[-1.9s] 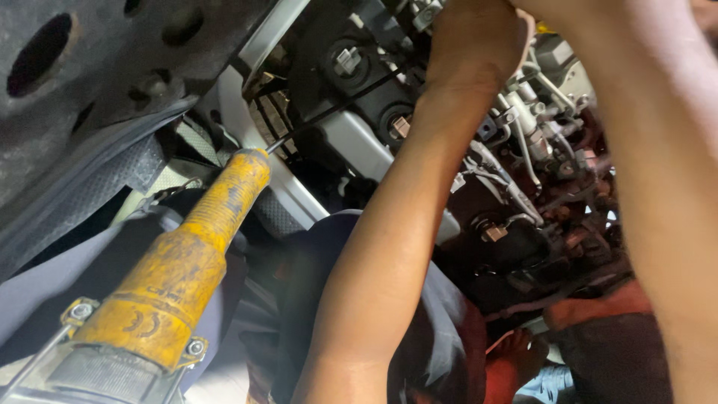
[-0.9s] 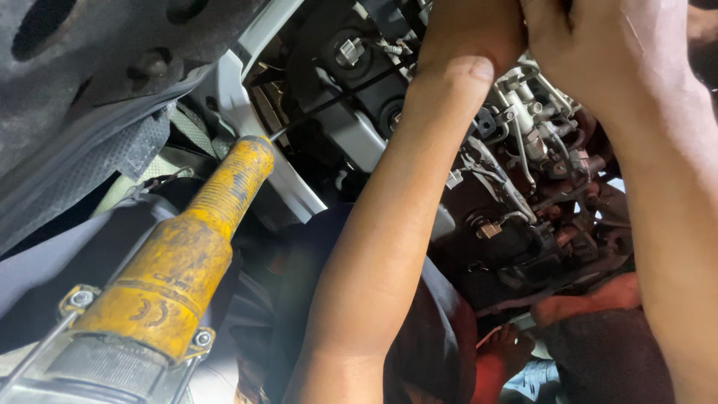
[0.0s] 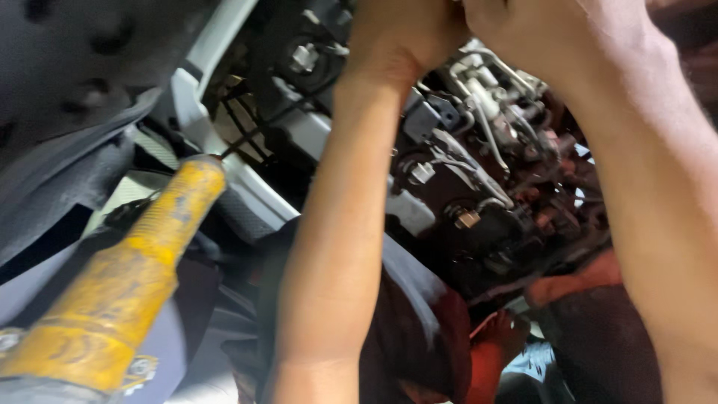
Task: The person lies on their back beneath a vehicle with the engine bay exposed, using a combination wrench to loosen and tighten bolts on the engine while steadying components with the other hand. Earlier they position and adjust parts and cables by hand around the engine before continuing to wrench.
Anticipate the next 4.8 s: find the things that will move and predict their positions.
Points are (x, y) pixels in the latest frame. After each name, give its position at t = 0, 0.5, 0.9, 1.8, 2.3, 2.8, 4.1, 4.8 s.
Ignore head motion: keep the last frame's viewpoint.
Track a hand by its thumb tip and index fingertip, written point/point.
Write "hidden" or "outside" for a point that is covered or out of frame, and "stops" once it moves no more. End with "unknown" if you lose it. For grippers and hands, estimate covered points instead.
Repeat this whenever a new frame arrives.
steel combination wrench: hidden hidden (508, 136) (470, 31) (443, 45) (462, 27) (501, 8) outside
left hand: (471, 12)/(463, 2) (502, 47)/(500, 28) (540, 113)/(545, 77) (467, 14)/(459, 4) outside outside outside outside

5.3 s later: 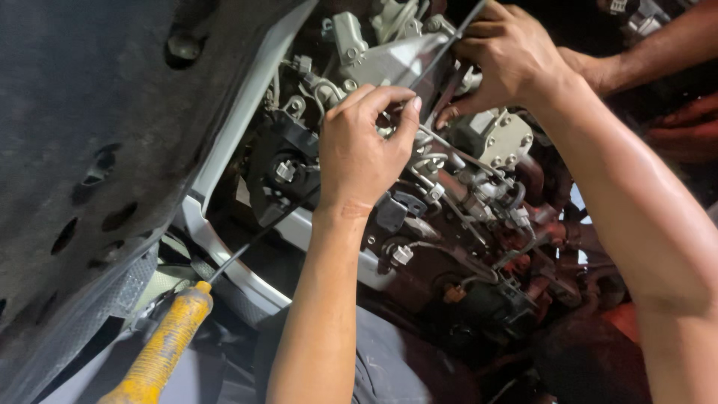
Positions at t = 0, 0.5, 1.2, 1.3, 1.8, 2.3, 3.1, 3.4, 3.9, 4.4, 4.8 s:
steel combination wrench: (452, 85) (438, 78) (417, 67) (423, 66) (430, 14) (484, 114) (592, 313) (608, 322) (631, 281) (634, 258) (639, 250)
left hand: (417, 102)/(413, 97) (420, 102)/(413, 98) (415, 113)/(408, 99) (411, 114)/(404, 102) (370, 111)/(371, 97) (377, 111)/(388, 93) (388, 125)/(387, 100) (398, 141)/(394, 95) (404, 124)/(391, 91) (412, 136)/(404, 88) (421, 138)/(431, 89)

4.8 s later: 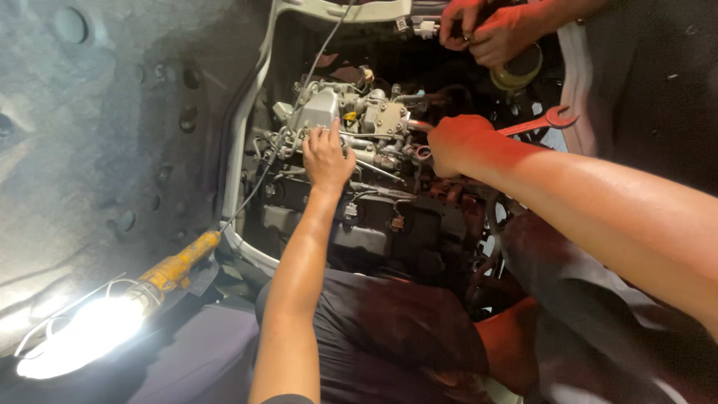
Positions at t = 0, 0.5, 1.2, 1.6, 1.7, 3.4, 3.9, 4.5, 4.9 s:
steel combination wrench: (500, 134) (506, 134) (506, 136) (509, 139) (506, 139) hidden (293, 139) (271, 135) (273, 150)
left hand: (348, 145)/(333, 115) (350, 147)/(345, 117) (359, 145)/(341, 124) (358, 144)/(344, 125) (356, 142)/(342, 121) (312, 127)/(311, 125) (319, 130)/(313, 125) (320, 124)/(314, 125) (313, 135)/(314, 136)

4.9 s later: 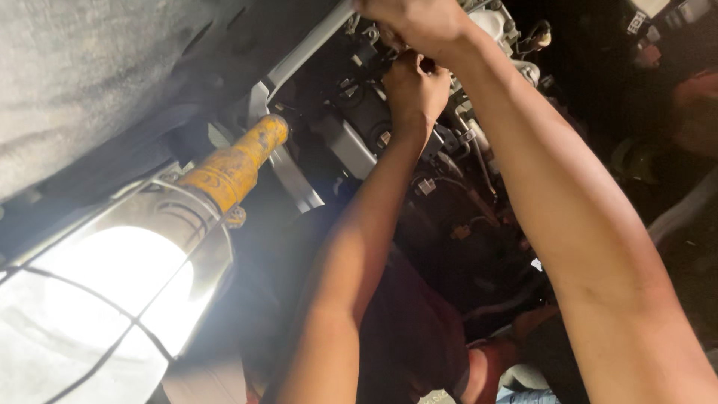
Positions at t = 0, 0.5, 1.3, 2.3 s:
left hand: (437, 56)/(434, 56) (445, 55)/(437, 62) (444, 54)/(435, 48) (445, 50)/(434, 38)

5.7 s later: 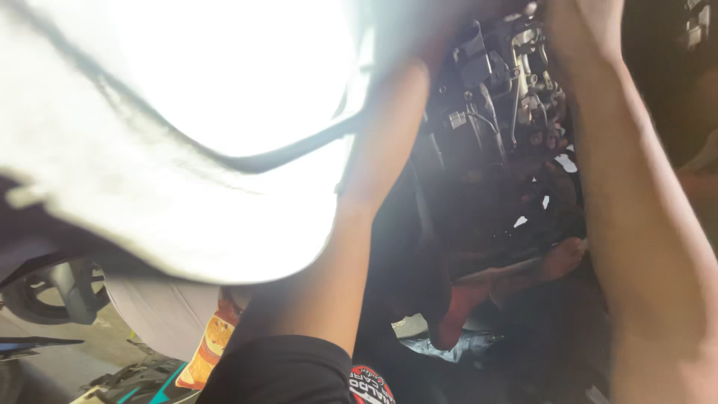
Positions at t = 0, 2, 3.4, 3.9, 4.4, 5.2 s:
caged work lamp with yellow handle: (224, 90) (224, 90) outside outside (335, 53) (337, 63)
steel combination wrench: hidden outside (596, 123) (611, 99) (603, 97) (637, 127)
left hand: (454, 52)/(448, 52) outside (392, 29)/outside (388, 19)/outside (415, 74)/(337, 72) (396, 72)/(327, 70)

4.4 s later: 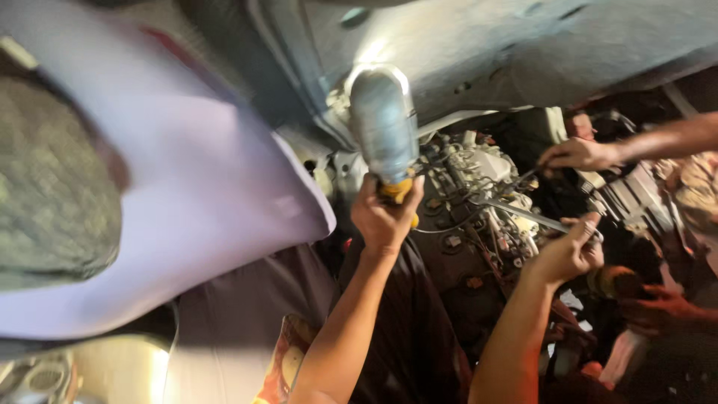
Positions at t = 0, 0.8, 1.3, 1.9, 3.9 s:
caged work lamp with yellow handle: (389, 166) (394, 160) (414, 155) (413, 153) (648, 196)
steel combination wrench: (538, 219) (553, 222) (467, 213) (435, 219) (662, 324)
left hand: (422, 179)/(388, 181) (413, 177)/(384, 177) (421, 179)/(389, 177) (418, 182)/(386, 176) (622, 242)/(602, 207)
right hand: (597, 218)/(565, 229) (559, 197)/(532, 204) (458, 201)/(447, 210) (434, 208)/(422, 190) outside/(698, 364)

